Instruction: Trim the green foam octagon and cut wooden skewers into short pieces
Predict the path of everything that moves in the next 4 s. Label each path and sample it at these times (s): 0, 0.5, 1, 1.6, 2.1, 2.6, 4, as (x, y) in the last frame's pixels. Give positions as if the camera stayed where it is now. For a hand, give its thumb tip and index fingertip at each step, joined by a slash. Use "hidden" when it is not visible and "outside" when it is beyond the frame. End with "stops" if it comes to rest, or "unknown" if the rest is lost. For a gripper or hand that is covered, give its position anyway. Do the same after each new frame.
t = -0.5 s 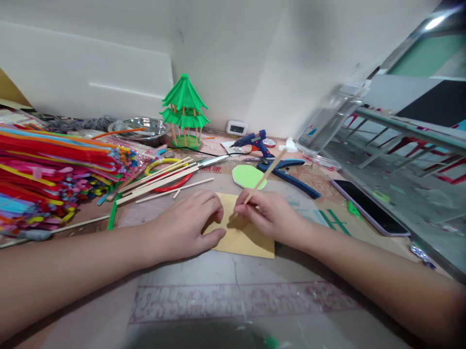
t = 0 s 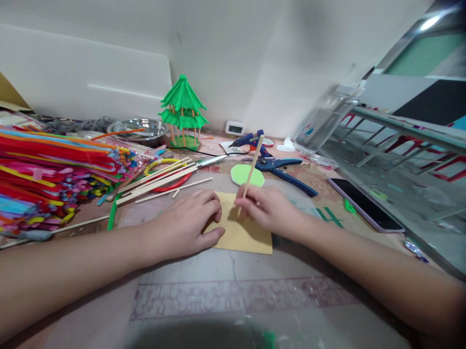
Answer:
wooden skewer: (250, 175) (248, 160) (269, 173) stops
wooden skewer: (175, 190) (175, 190) (175, 190) (174, 190) (174, 196) (245, 144) (270, 165)
left hand: (222, 229)/(216, 223) (220, 229)/(216, 225) (220, 229)/(215, 225) (220, 229)/(216, 225) (220, 228)/(216, 225) (221, 227)/(217, 224) (215, 218)/(222, 203)
right hand: (236, 203)/(238, 209) (245, 192)/(250, 201) (275, 173)/(281, 177) (205, 182)/(206, 186) (216, 194)/(217, 198) (237, 171)/(240, 170) (241, 192)/(243, 197)

